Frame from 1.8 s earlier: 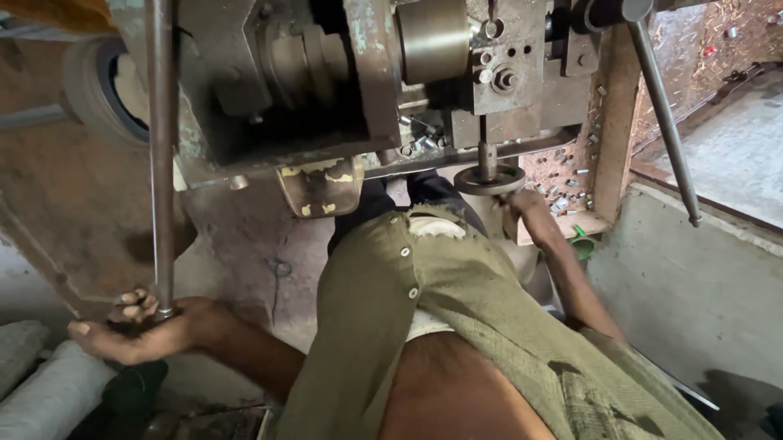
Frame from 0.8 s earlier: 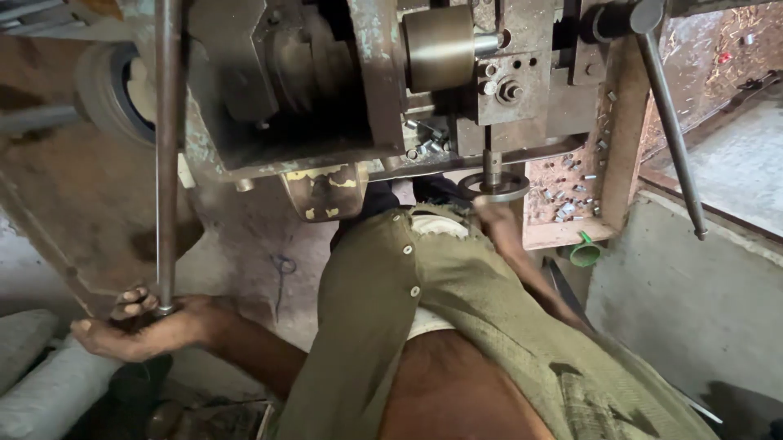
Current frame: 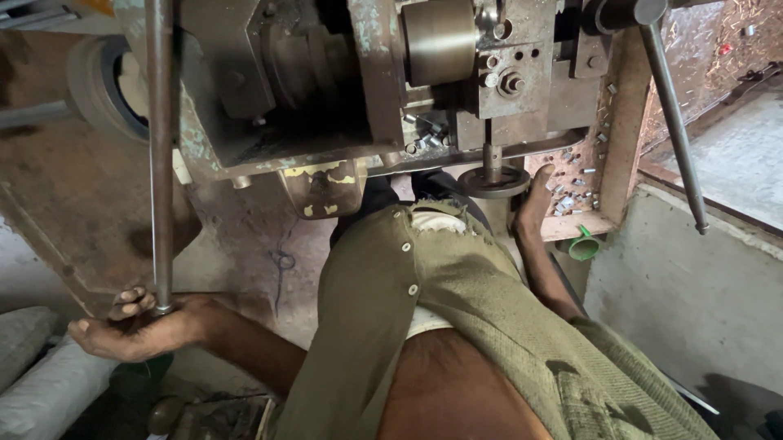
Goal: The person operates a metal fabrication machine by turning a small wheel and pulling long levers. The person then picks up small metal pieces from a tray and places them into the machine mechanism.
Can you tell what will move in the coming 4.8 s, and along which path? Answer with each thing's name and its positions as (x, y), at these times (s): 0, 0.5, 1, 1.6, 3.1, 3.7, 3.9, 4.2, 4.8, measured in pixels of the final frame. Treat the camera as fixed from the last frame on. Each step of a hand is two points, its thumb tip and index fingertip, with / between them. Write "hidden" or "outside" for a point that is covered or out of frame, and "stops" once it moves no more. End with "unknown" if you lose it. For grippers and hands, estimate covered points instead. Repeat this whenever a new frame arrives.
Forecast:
long steel lever: (160, 154) (164, 152) (178, 158) (165, 155) stops
left hand: (87, 333)/(66, 316) (103, 338)/(74, 311) (147, 302)/(107, 334) (85, 340)/(79, 312) (141, 327)/(87, 326) (92, 344)/(70, 314) (97, 345)/(67, 314) (91, 343)/(74, 314) (84, 340)/(69, 319)
right hand: (550, 166)/(523, 194) (516, 187)/(505, 188) (476, 189)/(470, 181) (483, 190)/(478, 199) (467, 205)/(467, 204) (505, 200)/(493, 195) (465, 201)/(466, 189) (537, 180)/(507, 179) (553, 169)/(529, 198)

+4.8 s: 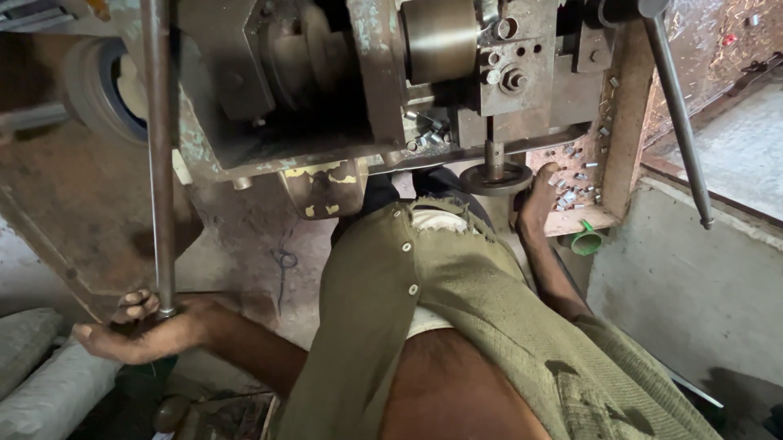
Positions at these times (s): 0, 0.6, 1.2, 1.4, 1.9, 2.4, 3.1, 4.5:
left hand: (85, 340)/(70, 320) (143, 320)/(83, 321) (134, 322)/(76, 327) (86, 335)/(75, 308) (82, 334)/(70, 317) (82, 334)/(75, 313) (100, 338)/(72, 311) (90, 334)/(75, 309)
right hand: (556, 165)/(531, 195) (499, 182)/(492, 179) (467, 189)/(464, 171) (505, 188)/(500, 173) (542, 170)/(505, 173) (552, 166)/(526, 196) (501, 201)/(497, 210) (554, 165)/(516, 179)

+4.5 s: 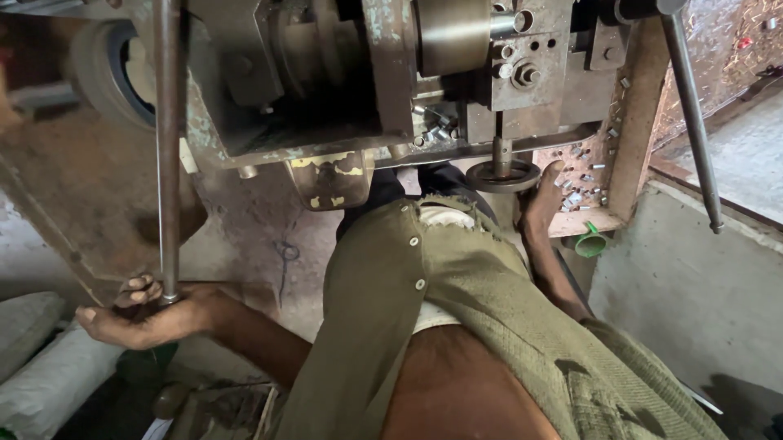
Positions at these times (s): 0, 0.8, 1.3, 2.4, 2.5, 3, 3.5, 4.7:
long steel lever: (169, 149) (168, 148) (183, 152) (168, 149) (169, 149) (168, 148) (180, 182) (176, 156)
left hand: (94, 324)/(80, 299) (95, 333)/(75, 302) (169, 290)/(124, 323) (101, 330)/(80, 301) (102, 332)/(79, 300) (125, 320)/(84, 310) (128, 314)/(91, 317) (131, 308)/(86, 308)
right hand: (561, 165)/(522, 178) (459, 185)/(468, 176) (485, 180)/(483, 171) (557, 160)/(518, 175) (559, 160)/(520, 176) (515, 173)/(499, 182) (488, 199)/(488, 207) (555, 169)/(521, 170)

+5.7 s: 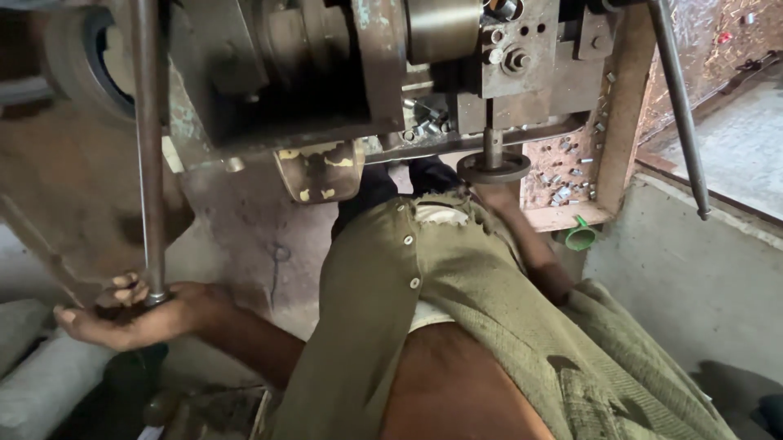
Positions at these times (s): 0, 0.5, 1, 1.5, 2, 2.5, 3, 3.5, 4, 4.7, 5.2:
long steel lever: (150, 149) (173, 153) (152, 150) (153, 150) (153, 150) (148, 149) (156, 151) (155, 154) stops
left hand: (136, 297)/(68, 318) (160, 296)/(116, 322) (77, 341)/(67, 307) (131, 315)/(73, 320) (139, 322)/(76, 323) (118, 318)/(68, 316) (120, 314)/(77, 320) (109, 332)/(64, 321) (106, 337)/(66, 314) (132, 308)/(79, 318) (138, 297)/(91, 316)
right hand: (483, 167)/(489, 156) (482, 175)/(469, 168) (496, 172)/(494, 165) (552, 155)/(515, 165) (542, 158)/(509, 170) (511, 187)/(503, 193) (467, 179)/(461, 173) (469, 183)/(466, 183) (553, 152)/(528, 180) (448, 175)/(461, 176) (475, 172)/(475, 166)

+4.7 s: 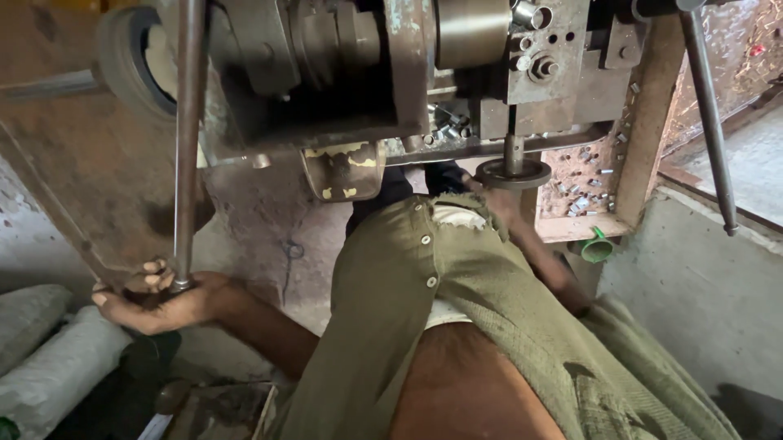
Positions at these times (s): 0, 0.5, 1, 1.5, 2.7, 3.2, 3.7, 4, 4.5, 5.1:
long steel lever: (187, 143) (189, 146) (226, 162) (264, 176) (271, 189) (275, 182) (273, 191) (273, 197) (277, 204) (268, 194)
small metal handwheel: (513, 172) (507, 174) (502, 167) (487, 169) stops
steel lever with round hub: (711, 119) (711, 119) (711, 119) (711, 119) (711, 119) (711, 119) (711, 119) (711, 119) (711, 119) (656, 75)
left hand: (155, 290)/(105, 297) (161, 280)/(117, 295) (225, 266)/(200, 265) (301, 247)/(268, 219) (310, 240)/(273, 218) (312, 239)/(276, 217) (311, 244)/(275, 221) (309, 245)/(273, 223) (308, 243)/(274, 222) (304, 240)/(301, 237)
right hand: (465, 180)/(478, 182) (492, 179)/(493, 173) (501, 183)/(505, 183) (574, 126)/(570, 107) outside outside outside outside outside outside

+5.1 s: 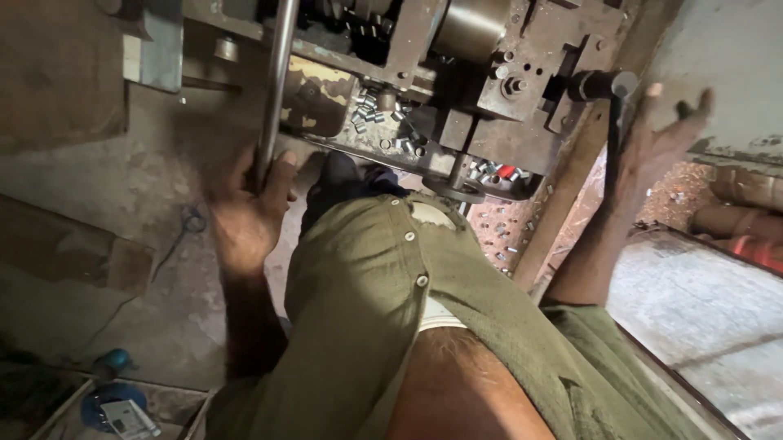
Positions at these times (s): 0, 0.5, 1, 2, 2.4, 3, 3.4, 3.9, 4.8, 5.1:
long steel lever: (275, 88) (278, 76) (281, 82) (279, 88) (279, 89) (281, 90) (284, 89) (278, 93) (245, 128) (160, 129)
steel lever with round hub: (613, 153) (615, 136) (612, 123) (614, 127) (616, 125) (618, 126) (619, 128) (614, 126) (613, 140) (580, 118)
left hand: (290, 156)/(283, 156) (288, 157)/(281, 140) (279, 160)/(261, 134) (275, 156)/(263, 134) (275, 159)/(263, 136) (278, 160)/(265, 133) (280, 160)/(265, 134) (275, 164)/(259, 138) (180, 194)/(201, 203) (60, 256)/(74, 240)
right hand: (653, 90)/(701, 89) (620, 81)/(608, 108) (618, 81)/(605, 112) (622, 81)/(606, 118) (620, 79)/(607, 114) (625, 81)/(608, 112) (623, 82)/(609, 107) (620, 82)/(606, 109) (626, 94)/(612, 104) (573, 88)/(584, 82)

